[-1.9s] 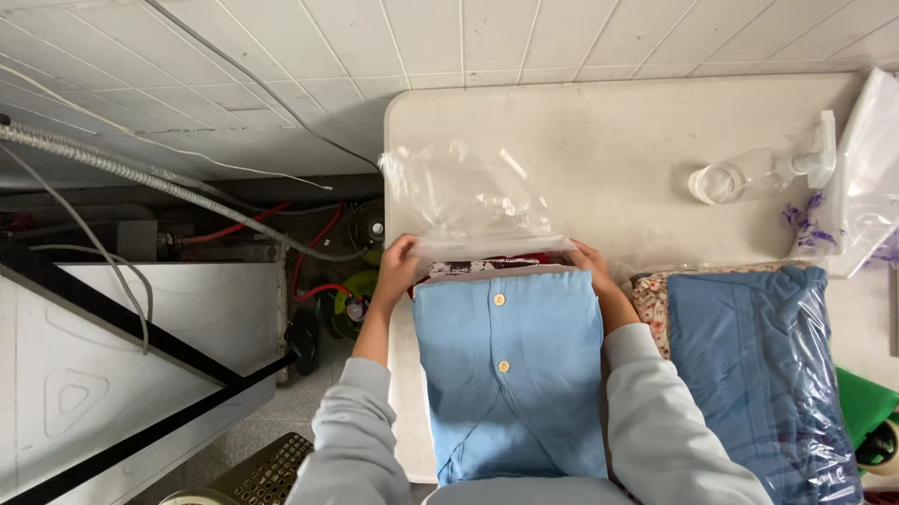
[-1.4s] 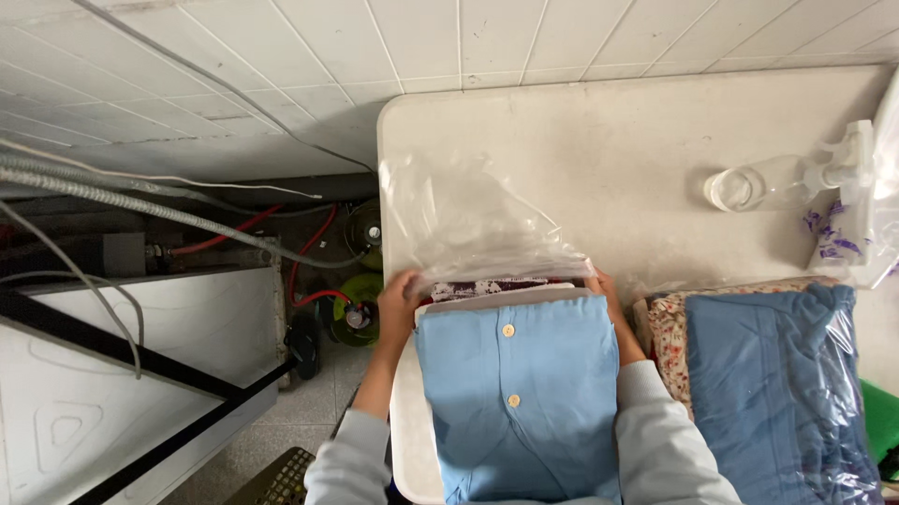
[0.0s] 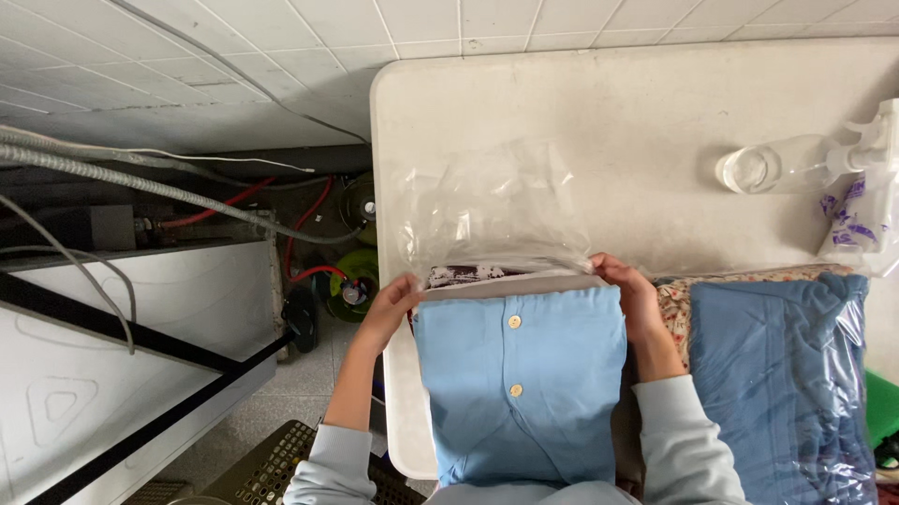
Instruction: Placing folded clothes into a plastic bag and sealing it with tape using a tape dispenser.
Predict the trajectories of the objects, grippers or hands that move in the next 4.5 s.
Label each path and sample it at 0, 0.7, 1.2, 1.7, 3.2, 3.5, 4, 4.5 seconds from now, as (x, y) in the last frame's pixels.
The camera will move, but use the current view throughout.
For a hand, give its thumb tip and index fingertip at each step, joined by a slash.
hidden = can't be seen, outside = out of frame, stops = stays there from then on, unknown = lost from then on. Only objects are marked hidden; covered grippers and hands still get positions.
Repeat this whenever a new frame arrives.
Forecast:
clear plastic bag: (494, 220) (510, 226) (502, 218) (502, 229) (503, 219) (497, 219) (501, 207) (531, 216)
left hand: (426, 302)/(425, 299) (414, 304)/(429, 300) (450, 311)/(428, 310) (447, 333)/(435, 321) (477, 264)/(472, 262) (476, 279)/(469, 278) (474, 280)/(449, 278) (463, 315)/(461, 289)
right hand: (601, 277)/(588, 264) (613, 274)/(594, 283) (570, 312)/(591, 294) (587, 305)/(600, 299) (559, 262)/(555, 258) (551, 265)/(547, 268) (579, 260)/(575, 249) (608, 283)/(603, 285)

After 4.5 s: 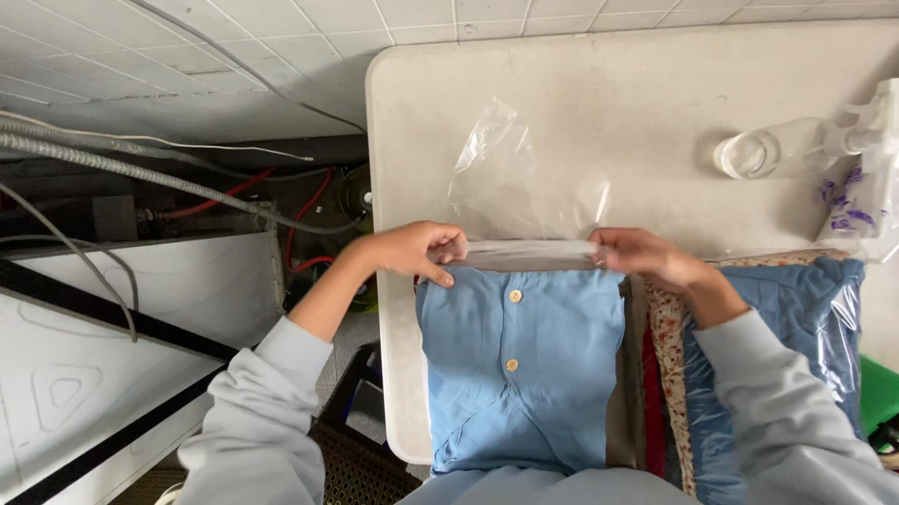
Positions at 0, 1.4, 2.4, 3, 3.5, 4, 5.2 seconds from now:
clear plastic bag: (523, 196) (522, 251) (518, 263) (510, 258) (513, 271) (511, 290) (511, 320)
left hand: (454, 296)/(453, 270) (452, 336)/(456, 333) (421, 322)/(424, 290) (423, 326)/(422, 297) (409, 355)/(412, 354) (439, 379)/(424, 389) (443, 326)/(432, 309)
right hand: (599, 262)/(594, 266) (587, 341)/(586, 341) (603, 320)/(604, 302) (589, 319)/(600, 303) (588, 341)/(596, 342) (584, 364)/(600, 369) (561, 307)/(601, 280)

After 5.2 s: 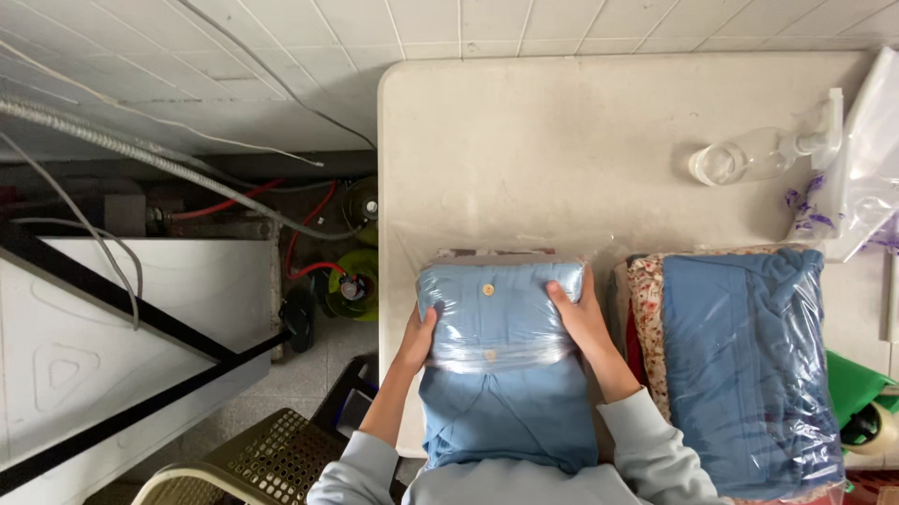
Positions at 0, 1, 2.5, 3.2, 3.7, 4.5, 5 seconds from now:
clear plastic bag: (503, 302) (506, 301) (497, 293) (499, 307) (501, 308) (501, 340) (502, 321)
left hand: (440, 304)/(430, 294) (430, 346)/(431, 322) (443, 356)/(431, 324) (419, 376)/(422, 373) (427, 383)/(431, 375) (425, 329)/(427, 319) (432, 381)/(431, 356)
right hand: (549, 285)/(586, 268) (578, 336)/(582, 308) (571, 324)/(571, 314) (580, 359)/(580, 351) (571, 372)/(578, 358) (574, 324)/(580, 308) (574, 356)/(572, 355)

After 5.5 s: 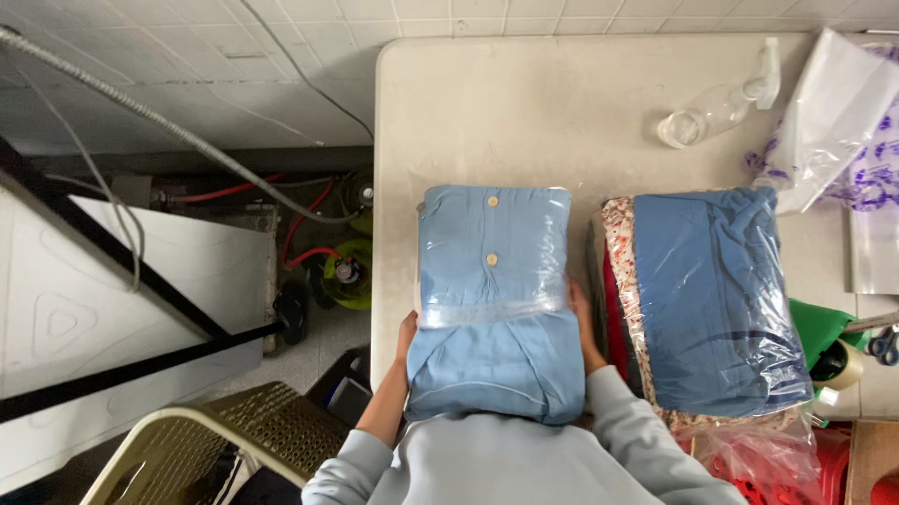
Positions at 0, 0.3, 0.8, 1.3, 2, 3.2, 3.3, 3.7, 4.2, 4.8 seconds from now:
clear plastic bag: (493, 255) (498, 273) (493, 232) (508, 318) (515, 365) (492, 338) (492, 337) (490, 341) (504, 378) (507, 370)
stack of folded clothes with light blue buttoned top: (496, 302) (503, 322) (502, 317) (515, 392) (527, 425) (518, 431) (512, 427) (515, 427) (513, 422) (513, 408)
left hand: (429, 322)/(431, 311) (417, 360)/(418, 346) (403, 283)/(398, 283) (394, 395)/(400, 379) (417, 402)/(426, 381) (384, 430)/(388, 415) (380, 416)/(386, 416) (405, 414)/(400, 388) (403, 476)/(397, 457) (388, 462)/(381, 447)
right hand: (562, 292)/(559, 279) (585, 337)/(582, 328) (594, 288)/(607, 257) (590, 364)/(597, 332) (624, 388)/(596, 371) (638, 402)/(626, 391) (627, 403)/(611, 396) (647, 384)/(629, 390) (621, 436)/(623, 425) (640, 443)/(633, 427)

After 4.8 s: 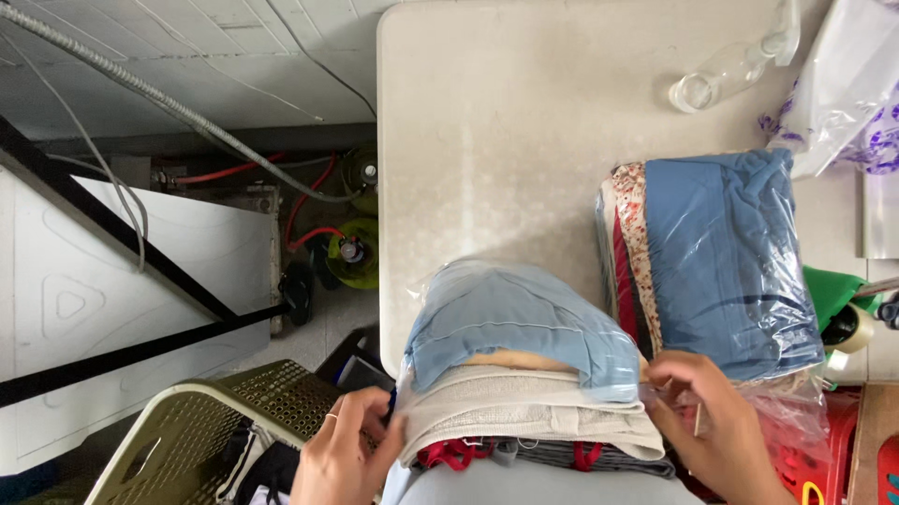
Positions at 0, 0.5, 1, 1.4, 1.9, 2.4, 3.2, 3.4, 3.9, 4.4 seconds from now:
clear plastic bag: (517, 339) (539, 288) (556, 317) (568, 368) (583, 399) (550, 336) (552, 59) (541, 141) (534, 294) (536, 389)
stack of folded clothes with light blue buttoned top: (524, 376) (546, 291) (553, 317) (561, 363) (571, 395) (550, 336) (547, 46) (537, 132) (531, 291) (531, 389)
left hand: (401, 431)/(393, 416) (410, 338)/(404, 346) (332, 358)/(341, 372) (485, 433)/(483, 386) (504, 418)/(478, 327) (417, 413)/(436, 352) (360, 128)/(375, 120) (366, 199)/(370, 192) (397, 335)/(391, 309) (457, 317)/(495, 293)
right hand: (651, 408)/(645, 392) (639, 322)/(653, 292) (791, 305)/(782, 289) (727, 384)/(678, 335) (595, 419)/(565, 389) (740, 401)/(693, 380) (739, 86)/(733, 78) (741, 180)/(721, 183) (682, 349)/(672, 295) (583, 406)/(564, 359)

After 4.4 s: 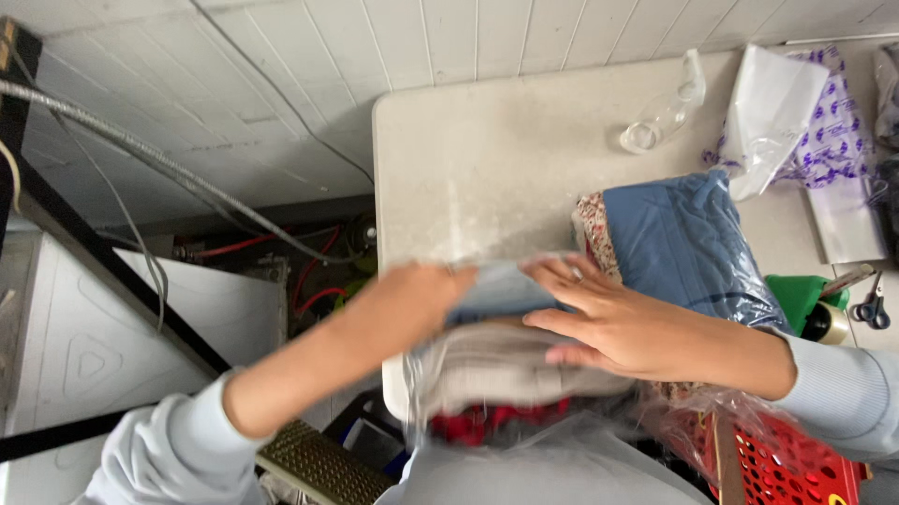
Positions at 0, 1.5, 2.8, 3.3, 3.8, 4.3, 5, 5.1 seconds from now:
clear plastic bag: (513, 362) (552, 249) (542, 284) (538, 252) (534, 250) (514, 282) (534, 287) (533, 285)
stack of folded clothes with light blue buttoned top: (508, 362) (532, 248) (521, 294) (519, 266) (516, 251) (511, 282) (512, 290) (507, 289)
clear spray bottle: (664, 115) (662, 83) (817, 218) (643, 123) (632, 145) stops
left hand: (441, 307)/(472, 286) (448, 326)/(423, 202) (428, 334)/(415, 214) (423, 291)/(419, 182) (408, 294)/(419, 182) (354, 318)/(422, 243) (460, 290)/(463, 202) (495, 269)/(489, 190)
right hand: (552, 368)/(532, 330) (655, 66)/(672, 47) (795, 229)/(727, 210) (625, 112)/(642, 96) (725, 175)/(688, 161) (718, 288)/(681, 285) (555, 334)/(553, 330) (558, 322)/(564, 317)

